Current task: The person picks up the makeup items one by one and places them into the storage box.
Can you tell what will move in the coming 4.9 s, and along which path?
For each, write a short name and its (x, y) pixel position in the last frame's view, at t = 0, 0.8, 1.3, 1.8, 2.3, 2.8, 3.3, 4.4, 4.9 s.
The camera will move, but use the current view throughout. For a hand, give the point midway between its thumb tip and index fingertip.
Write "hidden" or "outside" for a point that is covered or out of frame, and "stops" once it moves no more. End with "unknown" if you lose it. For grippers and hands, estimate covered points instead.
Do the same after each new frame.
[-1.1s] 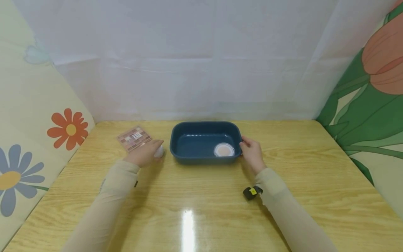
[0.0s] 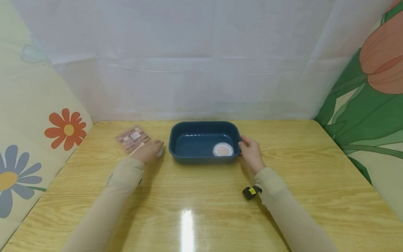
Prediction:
small round white cosmetic jar: (160, 151) (164, 154) (163, 154) (159, 151) (159, 148) (161, 145) (168, 142) (183, 139) hidden
left hand: (161, 150) (164, 153) (164, 155) (160, 151) (159, 147) (164, 144) (169, 141) (184, 138) unknown

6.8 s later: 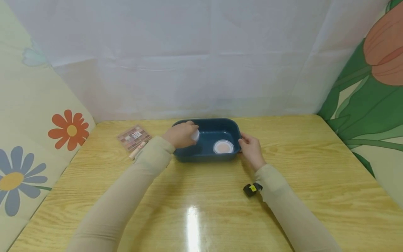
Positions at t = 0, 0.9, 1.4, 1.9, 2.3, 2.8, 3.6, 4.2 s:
small round white cosmetic jar: (196, 136) (200, 134) (203, 134) (207, 133) (209, 133) (212, 133) (218, 132) (220, 133)
left hand: (198, 135) (202, 134) (205, 133) (210, 134) (212, 134) (213, 135) (219, 134) (221, 132)

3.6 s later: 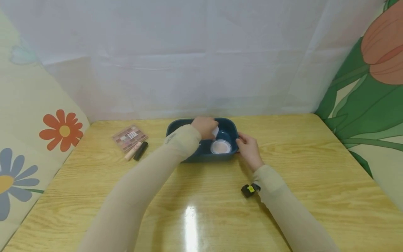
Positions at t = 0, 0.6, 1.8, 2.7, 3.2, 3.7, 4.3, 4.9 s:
small round white cosmetic jar: (215, 132) (217, 133) (223, 134) (226, 136) (225, 135) (222, 134) stops
left hand: (216, 134) (218, 132) (224, 132) (228, 133) (230, 131) (222, 134) (216, 133) (207, 133)

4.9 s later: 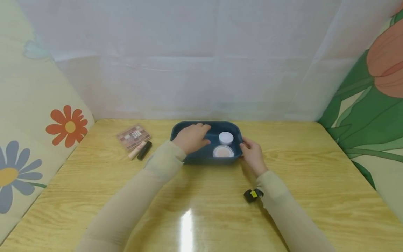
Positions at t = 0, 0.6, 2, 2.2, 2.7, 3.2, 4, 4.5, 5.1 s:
left hand: (212, 136) (201, 139) (183, 143) (179, 143) (172, 144) (166, 143) (154, 144) (148, 146) (134, 144)

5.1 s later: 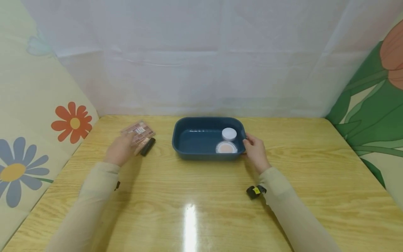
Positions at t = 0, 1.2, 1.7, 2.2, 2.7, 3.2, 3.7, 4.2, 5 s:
square pink eyeshadow palette: (138, 134) (138, 134) (138, 134) (137, 133) (137, 133) (134, 132) (125, 131) stops
left hand: (137, 141) (126, 135) (125, 137) (126, 141) (128, 141) (123, 139) (116, 133) (111, 133) (110, 136)

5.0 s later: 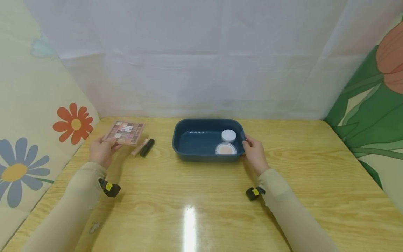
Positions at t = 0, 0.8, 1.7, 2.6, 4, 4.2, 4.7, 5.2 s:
square pink eyeshadow palette: (125, 134) (125, 138) (130, 139) (137, 139) (154, 139) (157, 139) (163, 138) (168, 139)
left hand: (111, 136) (111, 140) (115, 142) (122, 141) (139, 139) (142, 139) (149, 137) (153, 136)

